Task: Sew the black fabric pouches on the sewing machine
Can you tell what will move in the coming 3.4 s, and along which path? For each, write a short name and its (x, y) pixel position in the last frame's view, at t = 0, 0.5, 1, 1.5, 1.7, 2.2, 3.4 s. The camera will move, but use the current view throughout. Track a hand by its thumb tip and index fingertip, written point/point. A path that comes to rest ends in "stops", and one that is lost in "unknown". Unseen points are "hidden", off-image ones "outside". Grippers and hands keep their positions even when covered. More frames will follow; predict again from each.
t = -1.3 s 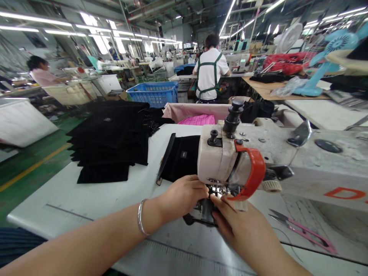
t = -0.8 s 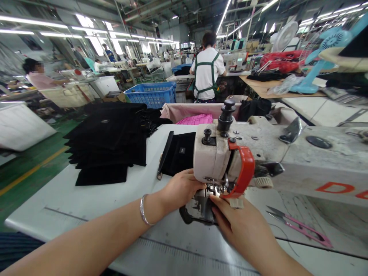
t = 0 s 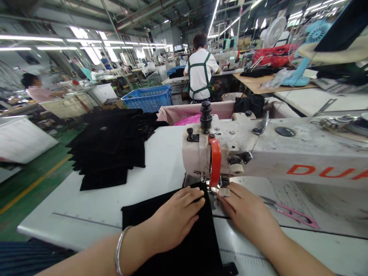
black fabric zipper pouch: (171, 234) (169, 223) (168, 217) (172, 189) (172, 179) (174, 169) (170, 170)
left hand: (196, 216)/(207, 202) (193, 208)/(206, 198) (207, 261)/(211, 231) (201, 220)/(206, 201) (203, 209)/(207, 193) (195, 197)/(201, 193) (202, 186)/(204, 188)
right hand: (224, 198)/(216, 197) (221, 214)/(209, 213) (222, 220)/(206, 218) (222, 210)/(205, 200) (222, 208)/(205, 193) (222, 195)/(226, 202) (218, 196)/(206, 189)

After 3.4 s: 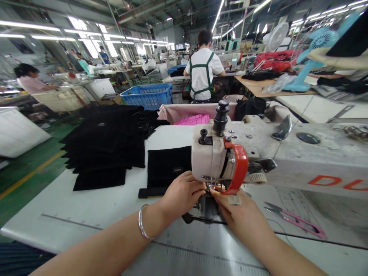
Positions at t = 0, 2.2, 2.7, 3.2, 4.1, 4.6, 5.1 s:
black fabric zipper pouch: (99, 129) (69, 133) (128, 241) (146, 254) hidden hidden hidden
left hand: (205, 190)/(207, 191) (109, 142)/(108, 136) (173, 252)/(178, 209) (171, 221)/(170, 215) outside outside outside

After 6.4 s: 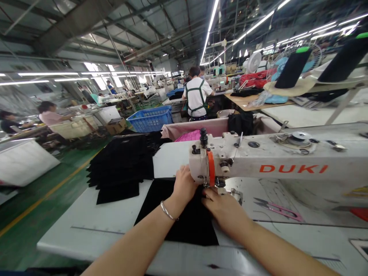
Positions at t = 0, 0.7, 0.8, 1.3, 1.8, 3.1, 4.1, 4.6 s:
black fabric zipper pouch: (178, 212) (179, 214) (179, 215) (179, 214) (179, 212) (179, 210) (180, 201) (180, 199)
left hand: (203, 180)/(201, 175) (202, 199)/(210, 195) (202, 199)/(210, 195) (203, 198)/(210, 194) (200, 258)/(217, 225) (204, 243)/(216, 231) (204, 231)/(214, 225) (197, 218)/(205, 211)
right hand: (210, 206)/(203, 207) (216, 213)/(204, 210) (216, 214)/(205, 211) (214, 216)/(205, 216) (239, 207)/(222, 200) (223, 251)/(214, 254) (223, 248)/(212, 246) (221, 239)/(209, 237)

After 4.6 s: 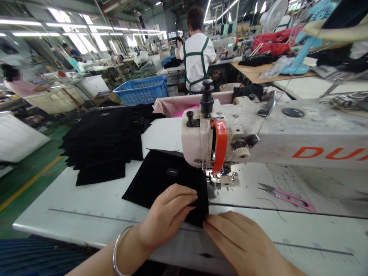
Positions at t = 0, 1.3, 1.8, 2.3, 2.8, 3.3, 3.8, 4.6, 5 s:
black fabric zipper pouch: (170, 184) (171, 183) (171, 169) (170, 156) (169, 152) (157, 187) (161, 209) (175, 223) (174, 216)
left hand: (190, 206)/(201, 199) (203, 231)/(211, 234) (198, 208)/(206, 209) (199, 181)/(205, 184) (197, 171)/(203, 172) (175, 202)/(193, 187) (186, 214)/(205, 183) (197, 194)/(208, 188) (174, 191)/(172, 175)
right hand: (219, 232)/(203, 227) (222, 239)/(209, 233) (214, 216)/(203, 210) (214, 194)/(206, 183) (222, 188)/(215, 183) (225, 186)/(220, 185) (221, 193)/(220, 185) (219, 204)/(202, 198) (215, 207)/(208, 202)

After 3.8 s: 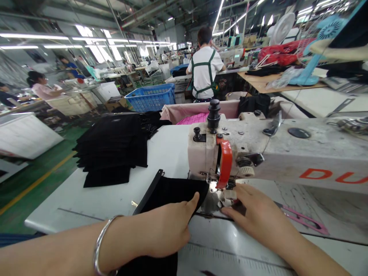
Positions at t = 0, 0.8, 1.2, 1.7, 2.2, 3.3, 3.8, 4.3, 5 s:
black fabric zipper pouch: (164, 219) (176, 233) (176, 227) (171, 238) (176, 243) (174, 242) (178, 214) (180, 189) (181, 161)
left hand: (188, 226)/(209, 194) (200, 204)/(211, 199) (177, 199)/(176, 183) (150, 210)/(158, 194) outside outside outside (199, 243)/(209, 248) (202, 192)/(209, 196)
right hand: (225, 206)/(224, 197) (223, 218)/(205, 209) (219, 221)/(211, 215) (208, 237)/(204, 233) outside unknown

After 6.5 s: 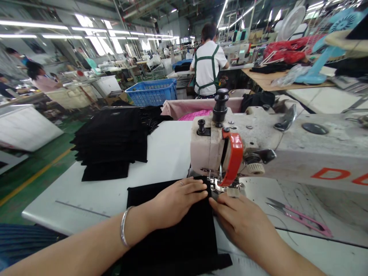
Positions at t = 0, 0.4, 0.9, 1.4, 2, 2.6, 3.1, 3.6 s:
black fabric zipper pouch: (171, 226) (170, 222) (172, 192) (175, 174) (176, 172) (177, 160) (173, 170) (174, 166)
left hand: (193, 200)/(209, 194) (210, 261)/(214, 237) (205, 235)/(212, 211) (206, 205)/(209, 191) (206, 197)/(211, 199) (200, 190)/(204, 190) (206, 191)/(210, 192) (206, 185)/(210, 186)
right hand: (221, 209)/(209, 201) (227, 230)/(219, 236) (226, 215)/(208, 210) (226, 205)/(210, 190) (218, 203)/(213, 204) (224, 192)/(228, 199) (222, 198)/(213, 197) (221, 192)/(212, 191)

